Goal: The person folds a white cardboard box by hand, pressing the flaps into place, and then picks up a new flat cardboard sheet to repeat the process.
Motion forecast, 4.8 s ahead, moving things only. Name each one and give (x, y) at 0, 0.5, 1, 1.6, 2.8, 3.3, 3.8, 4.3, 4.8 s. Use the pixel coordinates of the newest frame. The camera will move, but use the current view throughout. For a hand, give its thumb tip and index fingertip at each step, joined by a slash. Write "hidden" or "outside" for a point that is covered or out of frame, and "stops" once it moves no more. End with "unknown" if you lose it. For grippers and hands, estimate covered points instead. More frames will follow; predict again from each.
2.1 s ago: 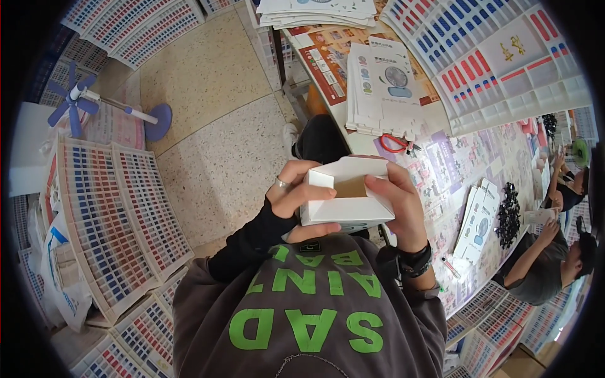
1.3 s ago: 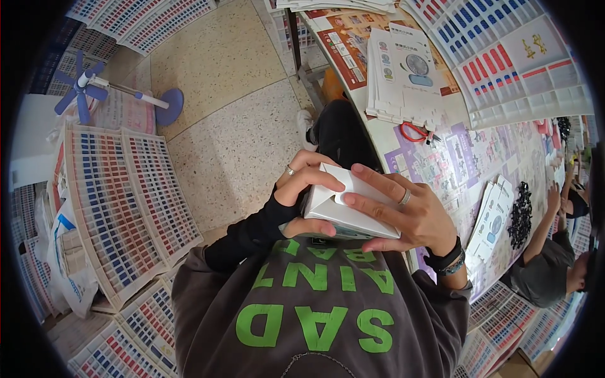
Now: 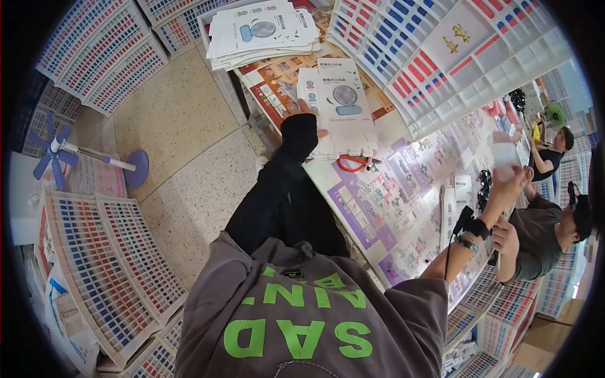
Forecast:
white cardboard fan box: (506, 159) (469, 143) stops
white cardboard fan box: (337, 106) (317, 122) (269, 269) (270, 297) (256, 182) (294, 189) (292, 188) (292, 188) (275, 210)
left hand: (323, 133)/(299, 100) (282, 138)/(283, 118) (238, 234)/(243, 214) (259, 260)/(252, 249) (197, 204)/(214, 168) (284, 198)/(248, 169) (291, 215)/(271, 177) (286, 229)/(267, 183) (269, 249)/(258, 199)
right hand: (498, 167)/(518, 165) (336, 162)/(329, 126) (303, 282)/(244, 191) (303, 307)/(265, 222) (291, 215)/(294, 184) (308, 227)/(337, 185) (296, 213)/(282, 191) (349, 152)/(307, 147) (327, 192)/(294, 167)

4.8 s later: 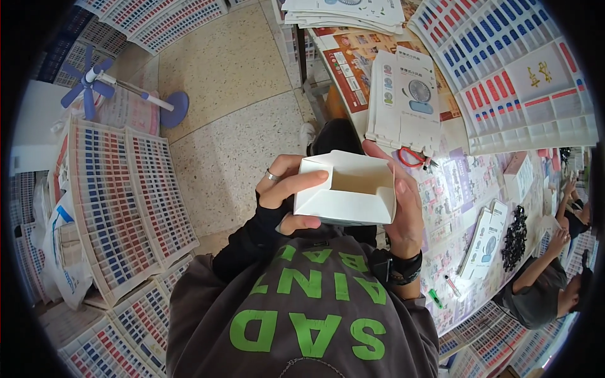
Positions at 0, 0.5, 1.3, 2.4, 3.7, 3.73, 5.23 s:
white cardboard fan box: (345, 189) (340, 196) (328, 192) (355, 196) (525, 217) stops
white cardboard fan box: (406, 97) (406, 97) (406, 97) (406, 97) (397, 100) (396, 100) (396, 150)
left hand: (321, 227)/(322, 169) (316, 232)/(321, 180) (318, 215)/(305, 167) (339, 235)/(339, 168) (355, 92)/(363, 82) (355, 89)/(362, 79) (385, 133)/(400, 96)
right hand: (402, 184)/(369, 146) (366, 189)/(350, 152) (338, 229)/(330, 182) (364, 241)/(379, 169) (392, 120)/(385, 86) (390, 119)/(383, 86) (402, 126)/(433, 66)

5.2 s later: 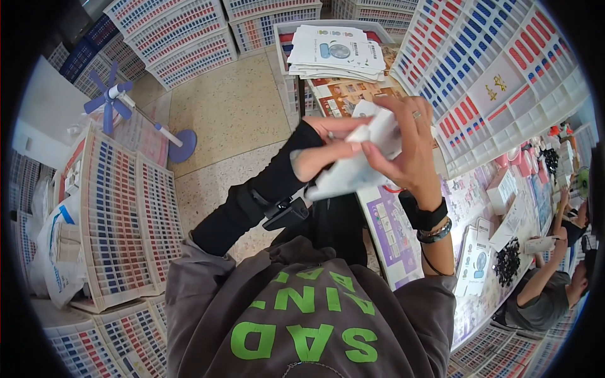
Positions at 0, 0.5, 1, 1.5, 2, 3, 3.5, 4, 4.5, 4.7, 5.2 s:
white cardboard fan box: (364, 156) (386, 175) (371, 190) (356, 144) (351, 131) (346, 166) (342, 167) (331, 162) (310, 154) (322, 150) (321, 151)
left hand: (355, 145)/(368, 122) (322, 219)/(338, 97) (341, 213)/(326, 129) (305, 143)/(315, 137) (351, 185)/(293, 117) (342, 209)/(329, 163) (338, 210)/(324, 167) (334, 214)/(311, 152) (337, 178)/(318, 145) (338, 176)/(327, 148) (343, 172)/(335, 145)
right hand: (369, 140)/(382, 94) (406, 140)/(432, 78) (431, 167)/(457, 103) (380, 177)/(383, 161) (394, 181)/(446, 158) (422, 154)/(408, 132) (402, 145)/(359, 137) (386, 154)/(359, 131) (345, 179)/(342, 180) (348, 173)/(339, 181) (342, 182)/(335, 179)

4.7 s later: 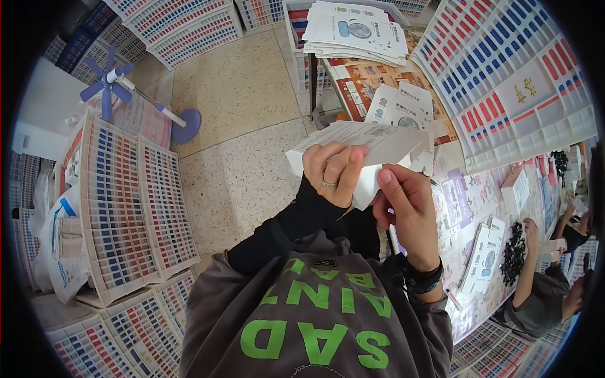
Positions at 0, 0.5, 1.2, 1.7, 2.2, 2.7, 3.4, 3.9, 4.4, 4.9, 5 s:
white cardboard fan box: (364, 151) (363, 152) (378, 158) (372, 148) (370, 123) (379, 121) (379, 167) (358, 194) (346, 218) (342, 236) (344, 241)
left hand: (366, 171)/(361, 143) (371, 167)/(373, 141) (374, 157)/(353, 117) (360, 142)/(353, 111) (345, 124)/(325, 98) (354, 141)/(343, 113) (353, 208)/(338, 152) (341, 222)/(343, 178) (320, 229)/(333, 187) (324, 236)/(342, 187) (321, 245)/(351, 193)
right hand: (382, 172)/(369, 179) (374, 181)/(365, 176) (369, 180)/(406, 148) (377, 187)/(399, 173) (369, 169)/(376, 159) (363, 162)/(368, 145) (425, 166)/(380, 135) (380, 184)/(365, 158) (366, 289)/(351, 210) (368, 295)/(356, 226) (369, 299)/(356, 232)

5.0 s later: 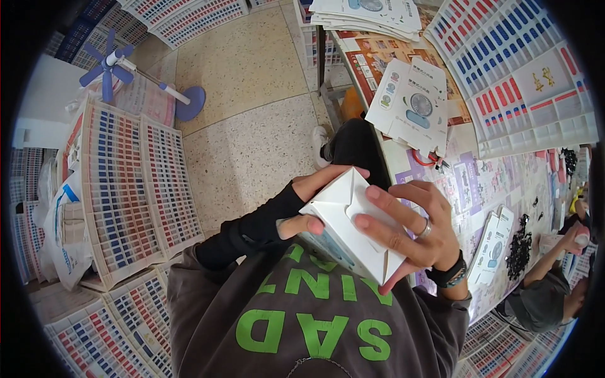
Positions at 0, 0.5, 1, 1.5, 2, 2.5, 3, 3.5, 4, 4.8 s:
white cardboard fan box: (352, 225) (348, 220) (353, 205) (379, 190) (540, 254) (531, 195) (531, 195) (531, 195) (531, 195) hidden
white cardboard fan box: (410, 107) (410, 107) (410, 107) (410, 107) (413, 106) (412, 104) (409, 109) (404, 134) (415, 159) (391, 171)
left hand: (325, 227)/(359, 169) (323, 228)/(356, 169) (331, 234)/(346, 154) (343, 246)/(350, 151) (386, 139)/(378, 91) (384, 115)/(375, 70) (337, 164)/(374, 63) (385, 177)/(396, 126) (387, 180)/(416, 160) (336, 119)/(313, 105)
right hand: (375, 288)/(365, 213) (372, 265)/(361, 213) (373, 256)/(378, 209) (381, 260)/(439, 168) (528, 270)/(544, 279) (449, 150)/(458, 127) (431, 105)/(466, 61) (389, 168)/(439, 102) (387, 172)/(450, 113) (407, 178)/(406, 131)

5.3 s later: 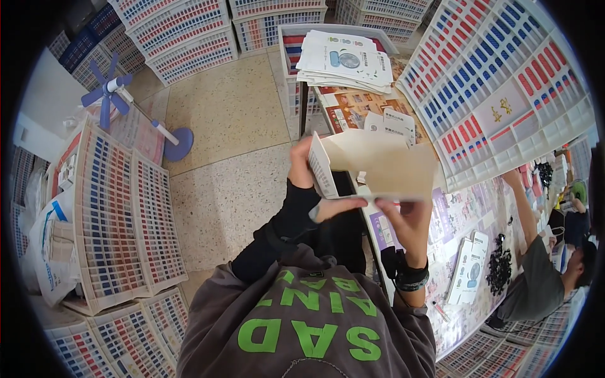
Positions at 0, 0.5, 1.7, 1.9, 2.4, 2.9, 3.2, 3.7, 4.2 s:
white cardboard fan box: (372, 168) (368, 177) (365, 187) (358, 197) (357, 211) (346, 204) stops
left hand: (358, 191)/(321, 136) (358, 194)/(347, 163) (363, 213)/(349, 173) (353, 222)/(340, 184) (331, 258)/(345, 207) (326, 247)/(320, 187) (330, 242)/(325, 186) (321, 238)/(321, 189) (328, 246)/(326, 194)
right hand: (378, 200)/(400, 168) (361, 196)/(368, 194) (394, 172)/(377, 137) (383, 186)/(365, 165) (376, 242)/(378, 192) (361, 266)/(348, 213) (352, 244)/(344, 209) (351, 243)/(342, 209) (346, 248)/(339, 212)

